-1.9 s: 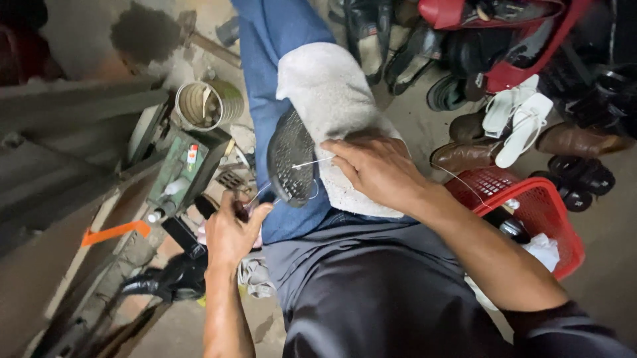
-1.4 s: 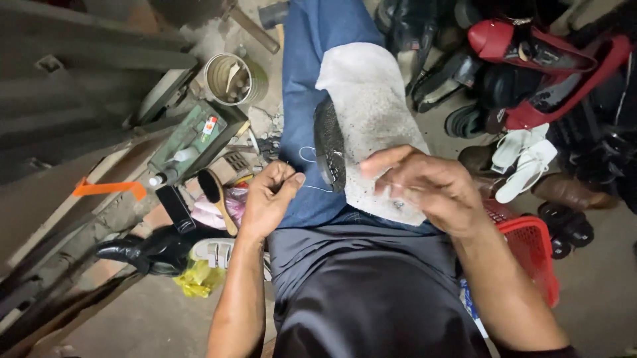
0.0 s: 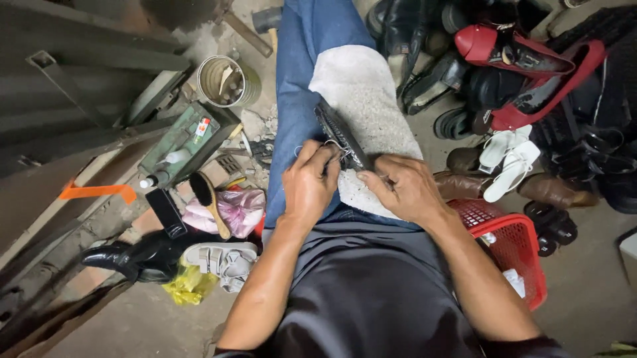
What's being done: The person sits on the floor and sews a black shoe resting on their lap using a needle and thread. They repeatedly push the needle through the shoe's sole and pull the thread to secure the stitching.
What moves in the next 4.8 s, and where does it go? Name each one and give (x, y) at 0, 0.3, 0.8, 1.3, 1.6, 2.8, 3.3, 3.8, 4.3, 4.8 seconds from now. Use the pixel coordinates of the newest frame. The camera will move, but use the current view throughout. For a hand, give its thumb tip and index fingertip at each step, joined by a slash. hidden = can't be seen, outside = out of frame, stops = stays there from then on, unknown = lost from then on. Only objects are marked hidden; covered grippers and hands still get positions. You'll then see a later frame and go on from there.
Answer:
black sandal with white pattern: (342, 137) (333, 139) (328, 144) (334, 141) (349, 141) (381, 126) (382, 127) (365, 138) (356, 140) (337, 142)
white sewing thread: (336, 148) (319, 164) (299, 167) (333, 165) (271, 181) (366, 134) (366, 134) (366, 134) (366, 134) (377, 146)
stitching awl needle: (325, 169) hidden hidden hidden (334, 181) (383, 150) (389, 148) (363, 159) (339, 164) (317, 169)
left hand: (333, 158)/(337, 156) (273, 196)/(277, 203) (231, 188)/(222, 184) (332, 178)/(340, 161) (350, 171)/(359, 156) (372, 173)/(386, 150) (378, 169)/(395, 149) (337, 183)/(360, 166) (346, 180)/(361, 167) (323, 169)/(325, 172)
right hand: (363, 170)/(386, 184) (367, 182)/(389, 186) (398, 144)/(399, 133) (383, 168)/(366, 168) (413, 165)/(399, 173) (415, 151)/(415, 169) (412, 150)/(414, 171) (375, 167)/(380, 169) (366, 169)/(376, 172) (368, 156)/(359, 142)

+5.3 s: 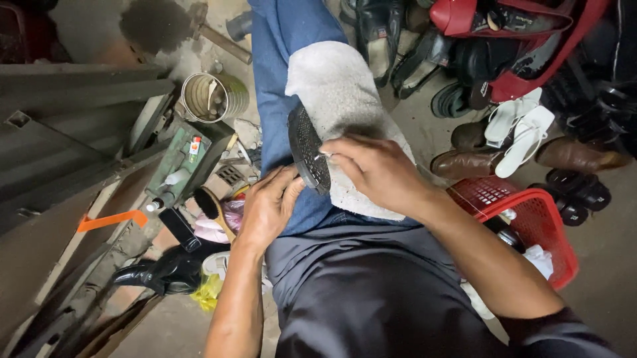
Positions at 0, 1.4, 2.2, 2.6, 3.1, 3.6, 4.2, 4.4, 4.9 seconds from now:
black sandal with white pattern: (309, 147) (314, 145) (296, 154) (305, 150) (307, 148) (308, 152) (325, 140) (317, 144) (309, 149)
white sewing thread: (322, 155) (336, 158) (315, 164) (266, 188) (296, 193) (269, 189) (301, 169) (289, 190) (266, 190)
stitching awl needle: (298, 177) (306, 166) (254, 199) (272, 196) (293, 190) (295, 214) (315, 169) (265, 213) (211, 224)
left hand: (305, 178)/(307, 174) (303, 176)/(312, 166) (272, 200)/(257, 215) (291, 188)/(282, 208) (313, 174)/(316, 173) (311, 194)/(300, 222) (325, 160)/(325, 156) (293, 210)/(293, 216) (224, 219)/(218, 212)
right hand: (337, 158)/(319, 151) (352, 152)/(334, 137) (337, 161)/(324, 150) (357, 196)/(344, 205) (320, 187)/(321, 149) (322, 192)/(339, 183) (350, 176)/(375, 187) (341, 185)/(364, 180) (378, 144)/(380, 123)

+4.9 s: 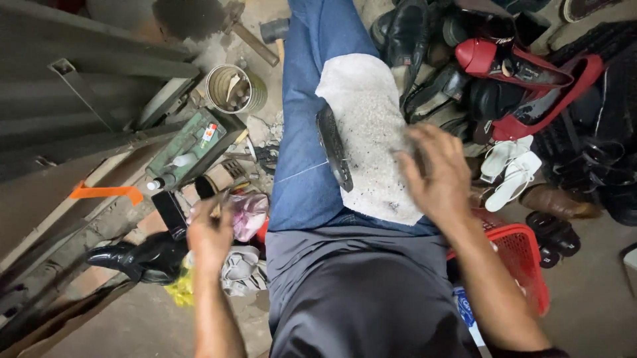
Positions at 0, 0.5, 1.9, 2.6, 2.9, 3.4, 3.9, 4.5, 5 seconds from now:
black sandal with white pattern: (334, 147) (336, 144) (391, 146) (395, 143) (396, 144) (374, 151) (368, 148) (335, 155) (335, 152)
white sewing thread: (304, 172) (348, 158) (412, 146) (412, 146) (412, 146) (412, 146) (412, 146) (412, 146) (410, 154)
stitching awl needle: (217, 209) (307, 191) (347, 181) (412, 155) (413, 156) (378, 161) (351, 166) (321, 171) (315, 169)
left hand: (231, 206)/(226, 199) (324, 178)/(334, 169) (353, 191)/(364, 161) (397, 180)/(410, 160) (392, 180)/(409, 163) (351, 185)/(373, 171) (351, 182)/(373, 167) (318, 171)/(328, 168) (330, 163)/(332, 165)
right hand: (400, 153)/(406, 133) (369, 164)/(357, 159) (415, 165)/(421, 181) (419, 162)/(423, 184) (420, 162)/(421, 182) (378, 171)/(393, 184) (375, 168)/(392, 180) (417, 149)/(421, 158) (380, 171)/(370, 171)

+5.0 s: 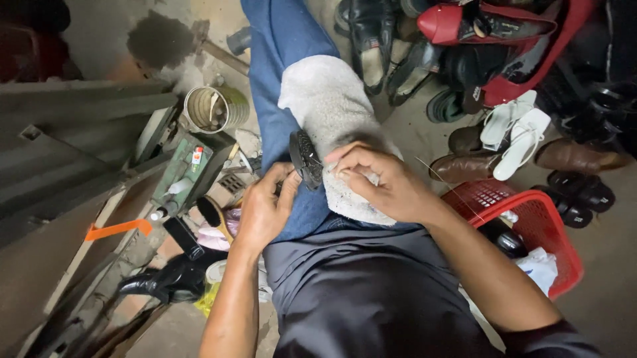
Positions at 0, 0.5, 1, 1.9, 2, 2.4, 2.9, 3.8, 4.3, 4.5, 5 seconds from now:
black sandal with white pattern: (306, 159) (306, 158) (305, 159) (306, 160) (305, 160) (297, 162) (295, 162) (309, 158) (319, 151) (323, 150) (326, 149)
white sewing thread: (333, 169) (315, 149) (314, 162) (317, 161) (315, 163) (305, 167) (287, 174) (258, 184) (248, 192) (233, 198) (285, 174)
stitching awl needle: (287, 181) (288, 178) (287, 178) (291, 179) (290, 180) (277, 185) (275, 182) (264, 187) (288, 202) (299, 209) (302, 171)
left hand: (300, 172)/(303, 173) (301, 178)/(301, 168) (299, 178)/(297, 169) (305, 178)/(304, 164) (303, 177)/(305, 164) (291, 180)/(279, 174) (294, 177)/(274, 183) (279, 181)/(278, 193) (286, 188)/(294, 187) (318, 195)/(315, 213) (312, 159)/(312, 154)
right hand: (344, 174)/(336, 176) (325, 143)/(318, 139) (374, 155)/(368, 154) (321, 160)/(313, 154) (325, 166)/(315, 156) (319, 162)/(303, 137) (317, 166)/(296, 141) (392, 168)/(386, 190) (318, 169)/(336, 166) (325, 163)/(343, 168) (327, 177)/(362, 190)

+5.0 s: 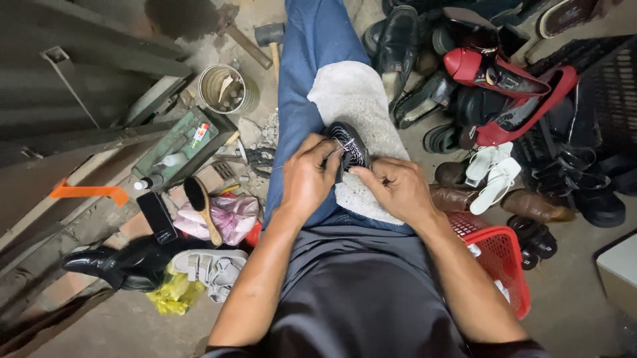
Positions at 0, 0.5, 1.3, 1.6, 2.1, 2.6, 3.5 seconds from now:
black sandal with white pattern: (347, 148) (335, 154) (341, 150) (335, 151) (339, 146) (357, 155) (380, 226)
white sewing thread: (345, 149) (322, 158) (362, 142) hidden hidden hidden hidden
stitching awl needle: (326, 162) (319, 167) (307, 174) (310, 178) (320, 178) (325, 200) (339, 260)
left hand: (340, 152)/(340, 148) (186, 217)/(184, 224) (325, 161)/(335, 155) (329, 165)/(338, 157) (335, 169)/(347, 156) (365, 185)/(352, 159) (371, 270)/(388, 260)
right hand: (355, 170)/(385, 189) (435, 127)/(441, 147) (374, 140)/(378, 158) (401, 145)/(385, 160) (349, 164)/(373, 176) (389, 178)/(389, 185) (425, 268)/(388, 243)

